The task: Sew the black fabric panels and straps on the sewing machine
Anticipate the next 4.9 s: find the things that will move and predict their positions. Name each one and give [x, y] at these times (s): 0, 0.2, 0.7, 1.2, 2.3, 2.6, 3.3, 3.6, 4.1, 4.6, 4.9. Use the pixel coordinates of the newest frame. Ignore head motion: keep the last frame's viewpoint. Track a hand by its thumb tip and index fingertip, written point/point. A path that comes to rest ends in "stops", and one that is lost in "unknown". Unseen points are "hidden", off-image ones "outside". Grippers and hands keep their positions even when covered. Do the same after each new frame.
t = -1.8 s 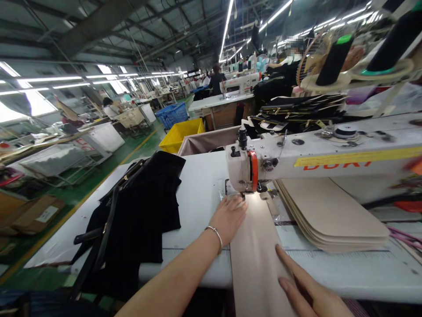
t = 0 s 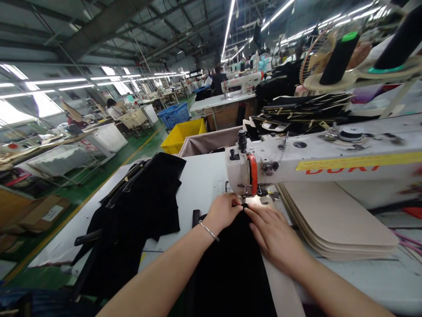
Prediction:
beige rounded fabric panel: [280, 280] [280, 280] [282, 282] [281, 287] [273, 264] [268, 247] [265, 231] [263, 227] [260, 214] [257, 206] [257, 203]
black fabric panel with strap: [231, 269] [233, 268] [235, 271] [231, 273] [226, 259] [227, 244] [223, 226] [224, 221] [220, 203] [218, 190] [217, 183]
left hand: [241, 208]/[241, 209] [240, 205]/[240, 206] [241, 216]/[247, 213] [239, 218]/[246, 213] [250, 252]/[257, 233] [247, 236]/[254, 220] [254, 291]/[263, 289] [251, 280]/[260, 281] [245, 251]/[255, 249] [241, 227]/[251, 225] [241, 215]/[248, 215]

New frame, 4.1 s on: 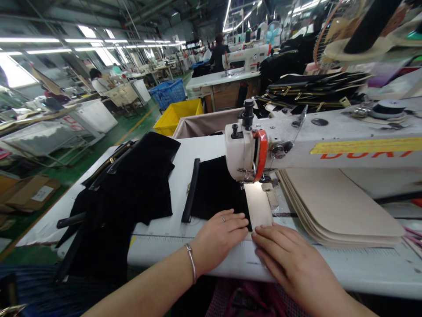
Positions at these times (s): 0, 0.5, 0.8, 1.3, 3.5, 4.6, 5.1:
beige rounded fabric panel: [258, 201] [255, 193] [255, 189] [254, 188] hidden hidden hidden
black fabric panel with strap: [215, 188] [214, 175] [212, 167] [213, 165] hidden hidden hidden
beige rounded fabric panel: [336, 203] [336, 203] [336, 203] [336, 203] [335, 196] [270, 304] [264, 294]
left hand: [240, 237]/[250, 235] [237, 213]/[247, 211] [237, 200]/[244, 201] [233, 194]/[242, 196] [219, 196]/[223, 182] [264, 261]/[272, 235] [246, 237]/[251, 227]
right hand: [265, 253]/[253, 238] [258, 231]/[250, 215] [253, 220]/[248, 203] [251, 217]/[247, 199] [310, 231]/[318, 195] unknown

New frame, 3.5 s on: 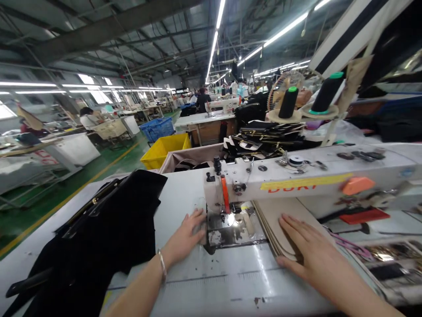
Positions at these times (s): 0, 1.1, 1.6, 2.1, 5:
beige rounded fabric panel: [290, 220] outside outside [240, 294] hidden
black fabric panel with strap: [63, 295] [63, 295] [63, 295] [63, 295] outside
left hand: [204, 230]/[207, 215] [246, 296]/[251, 265] [227, 270]/[231, 259] [231, 253]/[232, 236] outside

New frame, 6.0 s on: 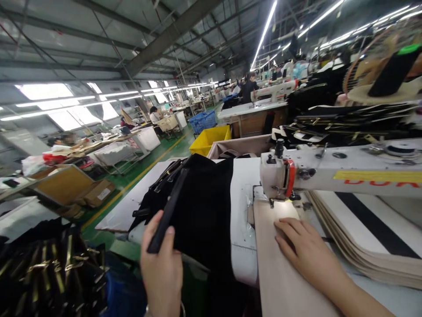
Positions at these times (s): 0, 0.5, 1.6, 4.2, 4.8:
beige rounded fabric panel: [287, 269] [290, 272] [309, 285] [297, 248] [291, 225]
black fabric panel with strap: [200, 216] [233, 235] [259, 264] [255, 238] [251, 211]
left hand: [176, 231]/[166, 216] [234, 196]/[236, 191] [267, 207]/[267, 207] [275, 245]/[283, 227] [273, 258]/[284, 259]
right hand: [279, 239]/[276, 224] [282, 229]/[273, 214] [278, 230]/[274, 211] unknown

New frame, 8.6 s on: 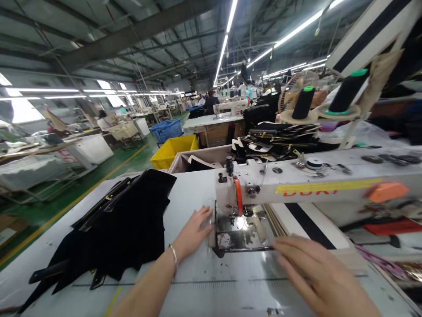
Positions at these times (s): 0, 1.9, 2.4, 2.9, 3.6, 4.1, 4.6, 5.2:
beige panel with black stripe: [310, 227] [254, 307] [250, 298] [249, 291] [246, 282] [258, 316] outside [272, 316]
black fabric panel with strap: [144, 201] [144, 201] [144, 201] [144, 201] [147, 199] [212, 260] [216, 305] [223, 304]
left hand: [212, 226]/[214, 212] [239, 280]/[245, 257] [237, 257]/[242, 241] [239, 258]/[243, 242] [146, 201]/[152, 192] [208, 221]/[209, 213] [227, 233]/[228, 232] [229, 225]/[230, 226]

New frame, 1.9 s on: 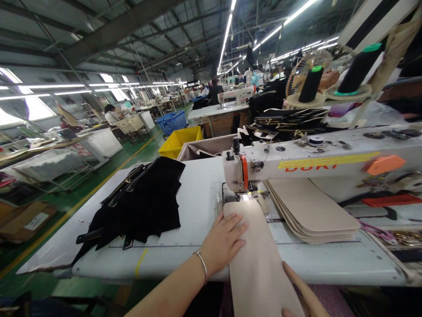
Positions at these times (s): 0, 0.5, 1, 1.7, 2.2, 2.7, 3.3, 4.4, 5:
beige panel with black stripe: [257, 262] [253, 256] [251, 251] [249, 246] [259, 267] [268, 265] [270, 263] [260, 234] [260, 243]
black fabric panel with strap: [155, 187] [155, 187] [155, 187] [158, 182] [219, 232] [225, 260] [231, 259] [224, 248] [224, 251]
left hand: [244, 243]/[250, 226] [242, 227]/[247, 214] [244, 227]/[248, 214] [161, 181]/[165, 174] [216, 198]/[217, 192] [233, 208]/[234, 207] [235, 202]/[236, 203] outside/[254, 290] [248, 253]/[252, 227]

